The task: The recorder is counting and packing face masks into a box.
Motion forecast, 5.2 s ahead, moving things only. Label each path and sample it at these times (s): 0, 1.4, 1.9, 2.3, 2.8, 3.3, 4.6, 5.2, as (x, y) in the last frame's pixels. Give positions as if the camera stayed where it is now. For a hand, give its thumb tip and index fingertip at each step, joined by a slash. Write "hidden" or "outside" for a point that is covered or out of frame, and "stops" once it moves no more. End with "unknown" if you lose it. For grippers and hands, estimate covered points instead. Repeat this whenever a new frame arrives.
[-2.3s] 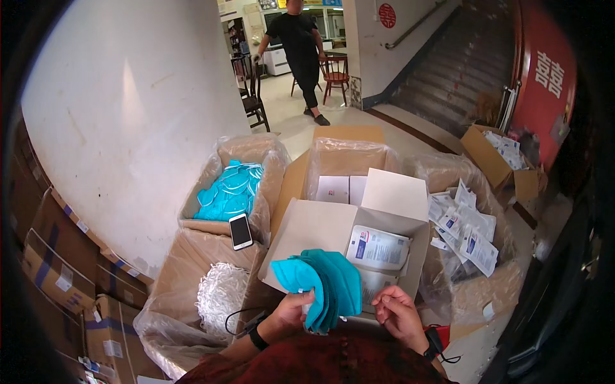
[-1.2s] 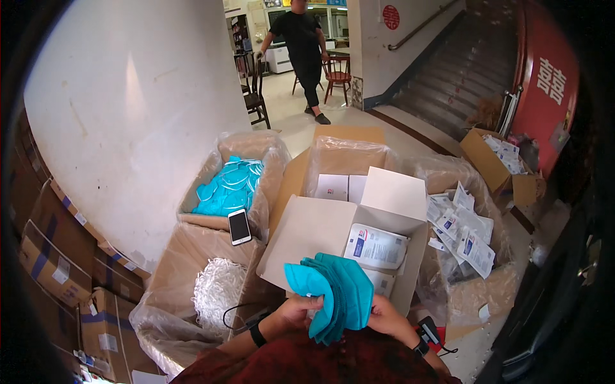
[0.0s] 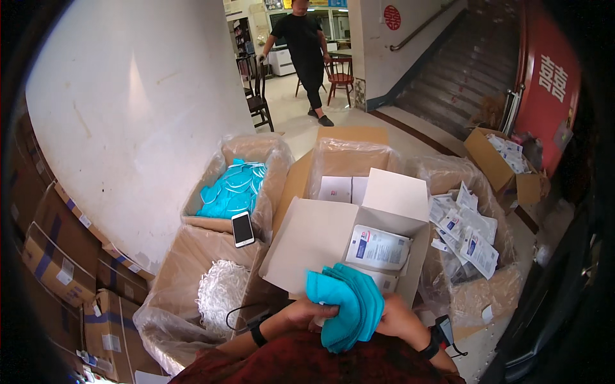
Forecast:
stack of teal face masks: (346, 305) (347, 311) (353, 315) (355, 320) (344, 329) (274, 244) (341, 309) (335, 324)
left hand: (334, 307)/(345, 296) (334, 317)/(345, 305) (342, 324)/(354, 311) (350, 326)/(363, 313) (332, 343)/(348, 329) (275, 260)/(288, 243) (329, 319)/(339, 306) (325, 331)/(337, 318)
right hand: (361, 320)/(359, 310) (366, 325)/(356, 319) (386, 323)/(378, 318) (385, 322)/(378, 316) (418, 318)/(415, 312) (415, 268)/(413, 278) (362, 307)/(346, 300) (408, 305)/(408, 303)

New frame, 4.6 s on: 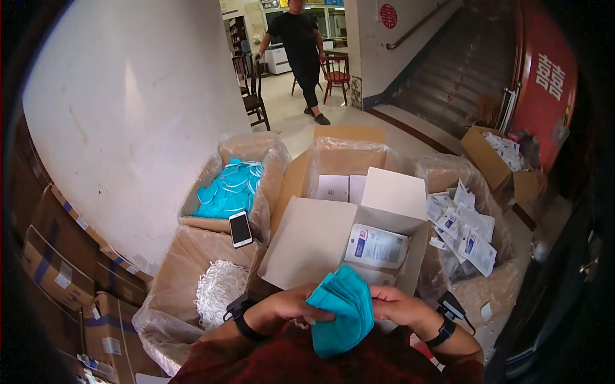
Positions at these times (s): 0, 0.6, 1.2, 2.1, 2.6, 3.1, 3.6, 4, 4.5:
stack of teal face masks: (342, 309) (336, 323) (331, 300) (325, 285) stops
left hand: (330, 319)/(339, 306) (327, 331)/(338, 317) (323, 307)/(331, 296) (320, 288)/(327, 280) stops
right hand: (363, 307)/(347, 300) (408, 304)/(408, 301) (432, 265)/(432, 268) (366, 308)/(363, 306) (389, 270)/(384, 283) (381, 274)/(383, 225) (345, 324)/(331, 314) (344, 325)/(333, 315) (349, 321)/(338, 313)

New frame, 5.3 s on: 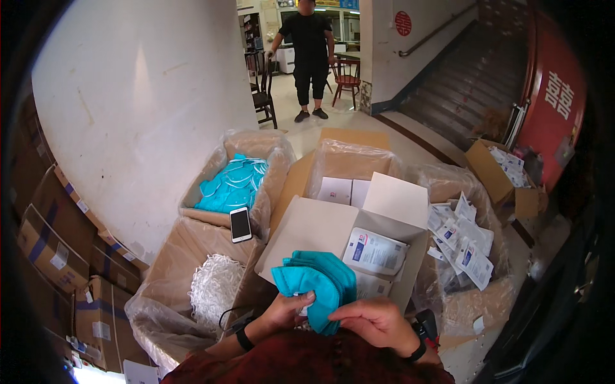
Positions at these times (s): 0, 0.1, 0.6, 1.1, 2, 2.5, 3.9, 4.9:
stack of teal face masks: (319, 289) (320, 288) (318, 288) (319, 287) (319, 286) (317, 286) (320, 275) (364, 292)
left hand: (311, 293)/(319, 281) (312, 293)/(320, 279) (309, 293)/(317, 278) (311, 292)/(319, 279) (312, 292)/(319, 277) (310, 291)/(318, 276) (313, 282)/(318, 271) (358, 298)/(357, 290)
right hand: (341, 325)/(332, 315) (342, 324)/(332, 315) (382, 295)/(376, 274) (432, 257)/(443, 228) (439, 254)/(446, 232) (422, 258)/(429, 233) (367, 284)/(364, 271) (377, 301)/(382, 295)

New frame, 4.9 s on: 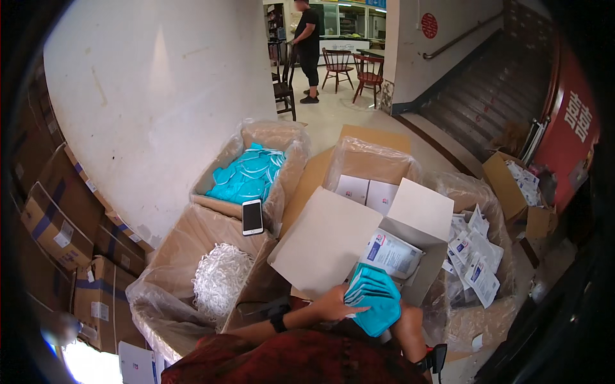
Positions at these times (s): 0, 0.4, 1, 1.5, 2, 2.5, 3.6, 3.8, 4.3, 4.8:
stack of teal face masks: (374, 300) (361, 288) (359, 281) (360, 276) (359, 267) (355, 259) (358, 261) (360, 264) stops
left hand: (368, 306)/(367, 297) (357, 292)/(363, 283) (353, 285)/(359, 274) (354, 279)/(357, 268) (353, 272)/(357, 260) (352, 263)/(357, 252) (352, 267)/(358, 254) (355, 271)/(361, 257) stops
right hand: (385, 309)/(390, 304) (388, 301)/(388, 297) (391, 301)/(392, 298) (391, 300)/(393, 296) (393, 296)/(395, 290) (393, 290)/(394, 285) (393, 292)/(393, 288) (393, 292)/(394, 289) (393, 296)/(392, 292) (391, 297)/(391, 293)

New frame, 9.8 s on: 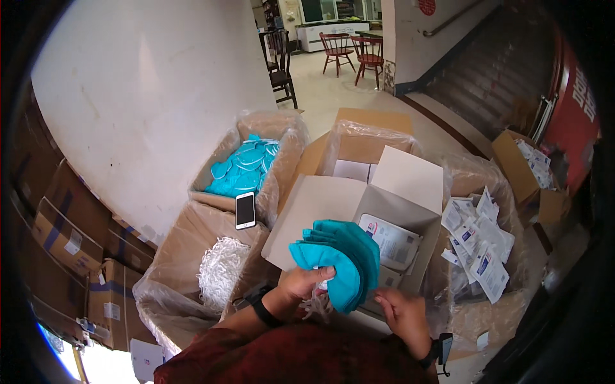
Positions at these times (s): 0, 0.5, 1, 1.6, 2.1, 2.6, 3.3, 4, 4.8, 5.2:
stack of teal face masks: (339, 263) (341, 262) (341, 261) (343, 260) (343, 262) (342, 261) (350, 260) (364, 303) (379, 248) (419, 220)
open white cardboard box: (378, 237) (378, 239) (376, 239) (376, 238) (376, 240) (375, 240) (374, 241) (377, 275) stops
left hand: (333, 269)/(340, 256) (334, 269)/(343, 256) (334, 268)/(343, 254) (335, 269)/(344, 251) (335, 269)/(344, 252) (334, 269)/(344, 252) (344, 268)/(350, 254) (351, 295)/(363, 270) (367, 279)/(379, 255) (367, 241)/(371, 184)
right hand: (379, 299)/(380, 293) (380, 297)/(379, 293) (379, 298)/(380, 292) (380, 295)/(380, 289) (380, 295)/(380, 290) (380, 293)/(382, 290) (383, 296)/(386, 286) (402, 323)/(430, 258) (403, 286)/(410, 275) (449, 238)/(452, 242)

